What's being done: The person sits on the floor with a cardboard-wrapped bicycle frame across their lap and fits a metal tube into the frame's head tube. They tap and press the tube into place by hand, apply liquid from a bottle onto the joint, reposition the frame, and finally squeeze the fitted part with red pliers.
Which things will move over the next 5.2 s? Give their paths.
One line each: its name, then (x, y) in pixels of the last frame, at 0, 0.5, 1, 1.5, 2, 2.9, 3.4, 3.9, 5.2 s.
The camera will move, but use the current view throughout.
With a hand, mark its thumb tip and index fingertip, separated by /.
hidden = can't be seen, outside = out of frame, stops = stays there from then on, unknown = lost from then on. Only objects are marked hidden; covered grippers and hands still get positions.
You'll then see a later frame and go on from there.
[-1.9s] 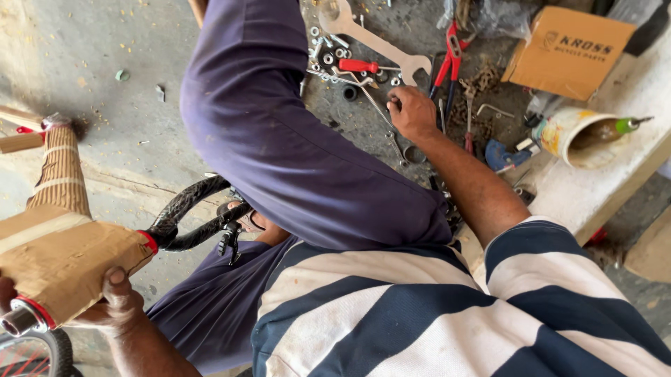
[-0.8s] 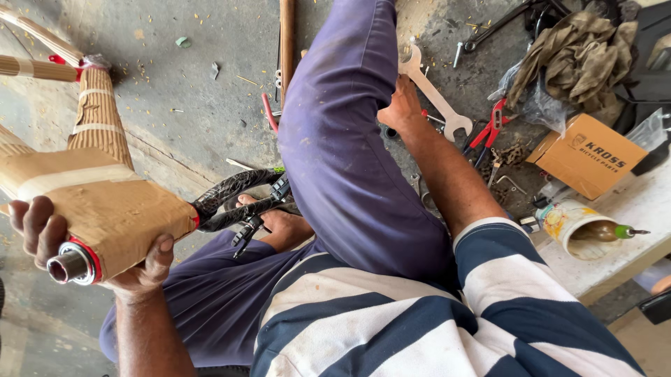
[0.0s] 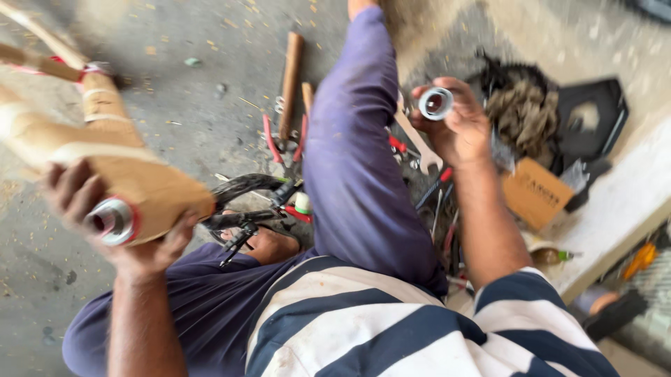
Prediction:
cardboard-wrapped red bicycle frame: (105, 157) (35, 161) (28, 149) outside outside outside outside outside outside
black threaded headset ring: (435, 103) (156, 190) (88, 219) (105, 196) (116, 198) (117, 193) (113, 201) (123, 196) (90, 220)
left hand: (193, 215)/(100, 181) (202, 194)/(96, 157) (207, 198)/(101, 148) (198, 190)/(90, 141) (207, 186)/(102, 131) (207, 186)/(105, 129) (208, 186)/(108, 131) (205, 189)/(100, 135) (211, 191)/(109, 143)
right hand: (449, 116)/(442, 82) (200, 192)/(123, 183) (126, 220)/(59, 219) (131, 216)/(81, 182) (142, 214)/(105, 208) (145, 207)/(109, 185) (141, 208)/(113, 200) (148, 206)/(116, 192) (111, 234)/(47, 200)

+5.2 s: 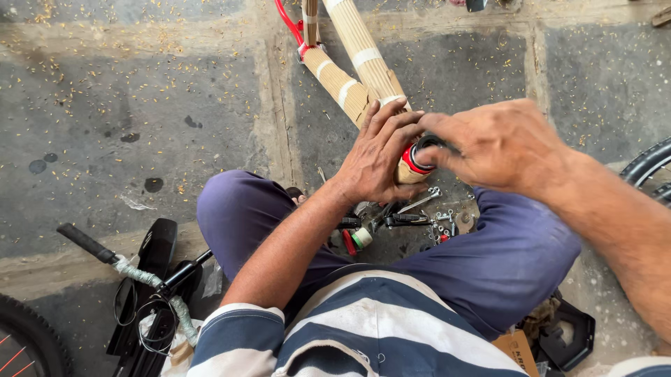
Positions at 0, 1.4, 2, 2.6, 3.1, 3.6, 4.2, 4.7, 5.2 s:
black threaded headset ring: (426, 153) (417, 141) (414, 143) (416, 143) (418, 145) (418, 149) (416, 147) (417, 139) (420, 149)
right hand: (428, 168)/(415, 126) (410, 161)/(424, 130) (411, 165)/(420, 132) (408, 164)/(422, 136) (411, 163)/(423, 132) (422, 169)/(408, 127) (412, 164)/(413, 129) (413, 157)/(430, 129) (409, 164)/(415, 129)

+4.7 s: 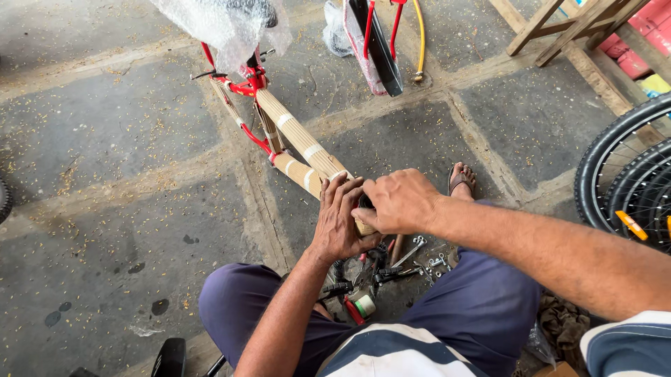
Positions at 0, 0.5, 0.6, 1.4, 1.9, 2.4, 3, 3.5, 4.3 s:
right hand: (365, 217)/(373, 191) (360, 223)/(358, 195) (362, 222)/(363, 197) (367, 224)/(365, 199) (369, 221)/(380, 198) (361, 228)/(366, 201) (366, 220)/(370, 197) (366, 223)/(378, 202) (366, 226)/(379, 201)

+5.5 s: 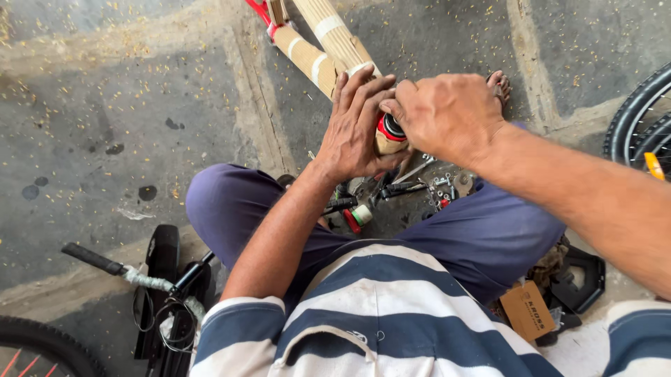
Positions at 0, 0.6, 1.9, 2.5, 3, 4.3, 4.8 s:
cardboard-wrapped red bicycle frame: (333, 37) (339, 46) (341, 49) (340, 47) (337, 44) (323, 21) (325, 24)
black threaded headset ring: (393, 126) (398, 123) (400, 122) (395, 123) (398, 122) (388, 111) (392, 109)
left hand: (409, 149)/(393, 88) (410, 155)/(394, 88) (410, 154)/(394, 88) (411, 154)/(396, 88) (409, 154)/(395, 88) (398, 147)/(386, 77) (401, 149)/(369, 62)
right hand: (388, 119)/(407, 100) (389, 143)/(402, 106) (399, 132)/(392, 90) (396, 129)/(387, 95) (396, 137)/(394, 104) (376, 129)/(384, 93) (388, 127)/(396, 90)

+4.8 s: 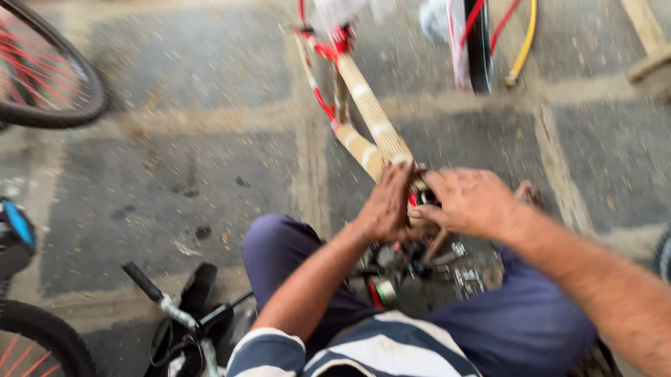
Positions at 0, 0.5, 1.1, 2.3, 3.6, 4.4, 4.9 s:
cardboard-wrapped red bicycle frame: (381, 130) (381, 133) (384, 133) (391, 148) (391, 184) (360, 157) (344, 165)
black threaded headset ring: (426, 197) (430, 200) (426, 200) hidden (418, 210) (368, 209) (305, 180)
left hand: (431, 232)/(410, 160) (439, 236)/(416, 161) (438, 240)/(418, 165) (437, 242)/(416, 169) (408, 258)/(402, 241) (398, 253)/(384, 239) (365, 240)/(352, 234)
right hand: (420, 210)/(430, 183) (430, 215)/(443, 194) (423, 210)/(441, 193) (427, 221)/(432, 199) (390, 212)/(405, 205) (574, 274)/(511, 229) (550, 362)/(587, 370)

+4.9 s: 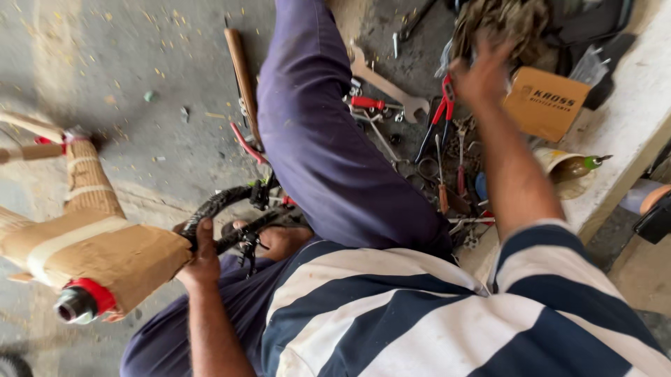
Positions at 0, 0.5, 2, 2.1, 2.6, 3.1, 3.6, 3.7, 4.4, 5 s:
cardboard-wrapped red bicycle frame: (79, 232) (96, 252) (76, 208) (75, 207) (82, 201) (92, 169) (99, 156) (99, 154) (92, 160) (97, 163)
black threaded headset ring: (77, 304) (61, 347) (137, 224) (139, 221) (147, 210) (176, 162) (179, 140) (179, 137) (170, 139) (173, 145)
red water-pump pliers with dark grips: (443, 108) (443, 108) (438, 75) (401, 128) (346, 126) (201, 120) (114, 162) (147, 160) (66, 244) (123, 202)
left hand: (208, 221)/(199, 225) (200, 237)/(191, 239) (227, 196)/(213, 206) (226, 196)/(214, 205) (227, 194)/(216, 200) (236, 185)/(223, 179) (232, 183)/(219, 178) (232, 182)/(219, 178) (226, 187)/(216, 180) (224, 190)/(211, 180)

